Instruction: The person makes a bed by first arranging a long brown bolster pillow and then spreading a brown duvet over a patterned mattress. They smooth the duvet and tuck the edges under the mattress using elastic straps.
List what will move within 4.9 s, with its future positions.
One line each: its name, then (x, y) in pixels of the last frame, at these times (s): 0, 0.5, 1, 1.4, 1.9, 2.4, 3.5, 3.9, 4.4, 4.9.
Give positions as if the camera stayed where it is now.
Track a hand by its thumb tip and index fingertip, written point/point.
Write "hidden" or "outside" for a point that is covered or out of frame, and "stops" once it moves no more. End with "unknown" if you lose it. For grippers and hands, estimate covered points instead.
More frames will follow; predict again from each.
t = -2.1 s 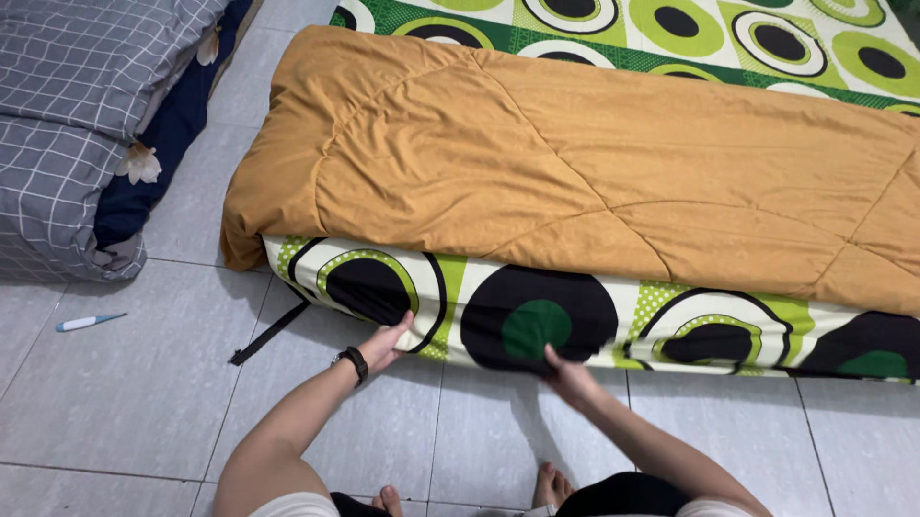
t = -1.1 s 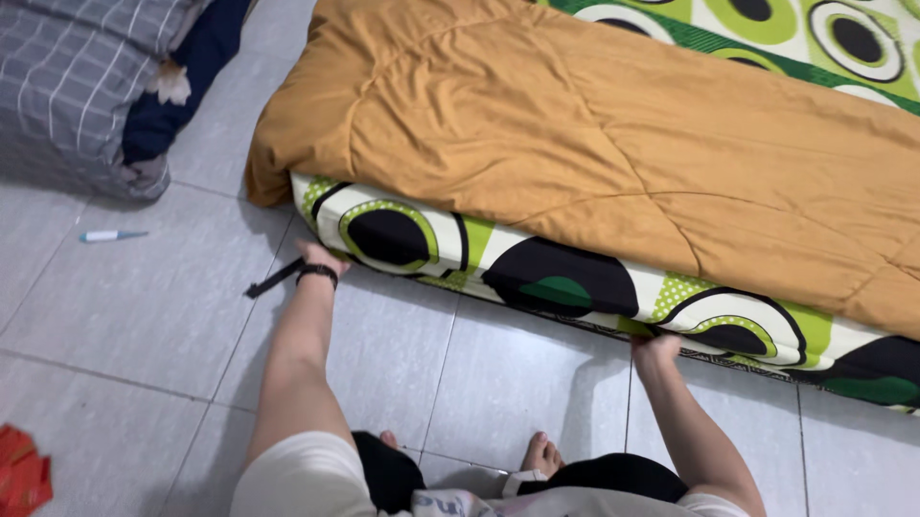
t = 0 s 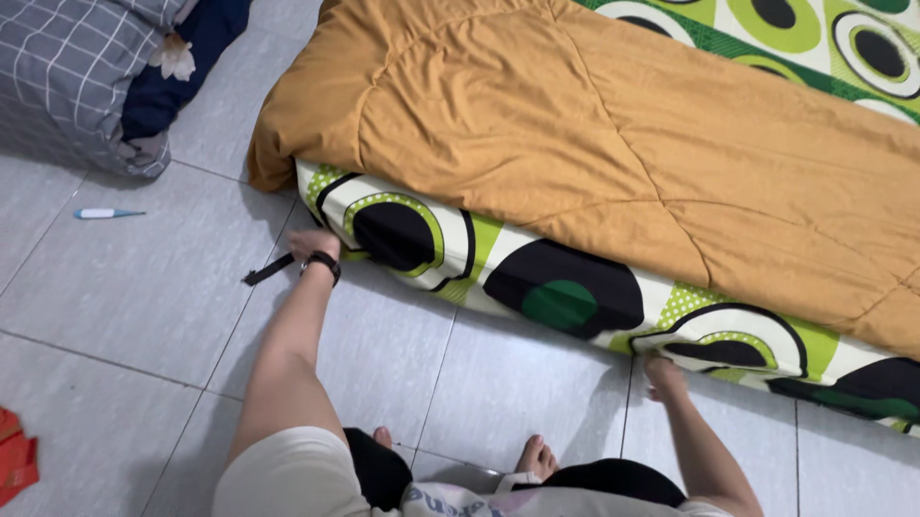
green circle-patterned mattress sheet: (563, 293) (571, 281) (574, 276) (577, 279) (584, 280) (616, 293) (612, 290) (620, 293) stops
left hand: (314, 227)/(292, 228) (486, 254)/(491, 233) (493, 259)/(488, 242) (497, 264)/(479, 256) (483, 278)/(466, 260) (433, 228)/(429, 214) (393, 209)/(390, 209) (349, 148)/(343, 159) (354, 147)/(351, 166) (361, 148)/(356, 154)
right hand: (647, 342)/(653, 343) (521, 277)/(524, 240) (521, 269)/(524, 267) (527, 261)/(520, 253) (514, 277)/(524, 274) (482, 250)/(496, 245) (488, 253)/(491, 253) (455, 241)/(473, 233) stops

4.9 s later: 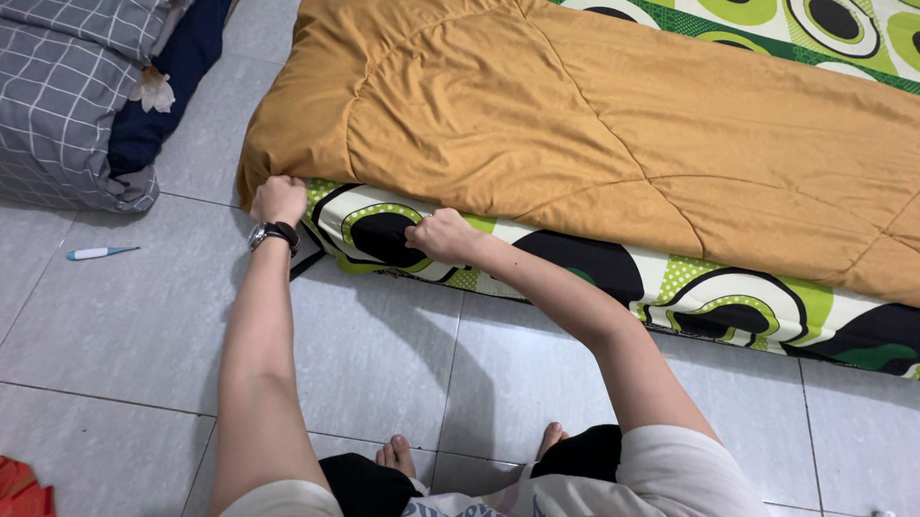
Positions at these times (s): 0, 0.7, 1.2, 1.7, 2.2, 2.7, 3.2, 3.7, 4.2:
green circle-patterned mattress sheet: (575, 264) (571, 263) (569, 260) (612, 269) (613, 260) (605, 265) (582, 280) (561, 283) (557, 284)
left hand: (296, 178)/(293, 185) (291, 180)/(288, 185) (293, 177)/(292, 190) (534, 241)/(522, 231) (637, 282)/(628, 268) (646, 283)/(623, 273) (617, 299)/(612, 299) (636, 304)/(633, 305) (638, 313)/(634, 313)
right hand: (407, 245)/(424, 240) (405, 246)/(418, 241) (405, 250)/(415, 245) (561, 280)/(569, 251) (698, 278)/(692, 272) (699, 281)/(688, 279) (679, 316)/(685, 299) (746, 327)/(747, 332) (737, 324)/(739, 331)

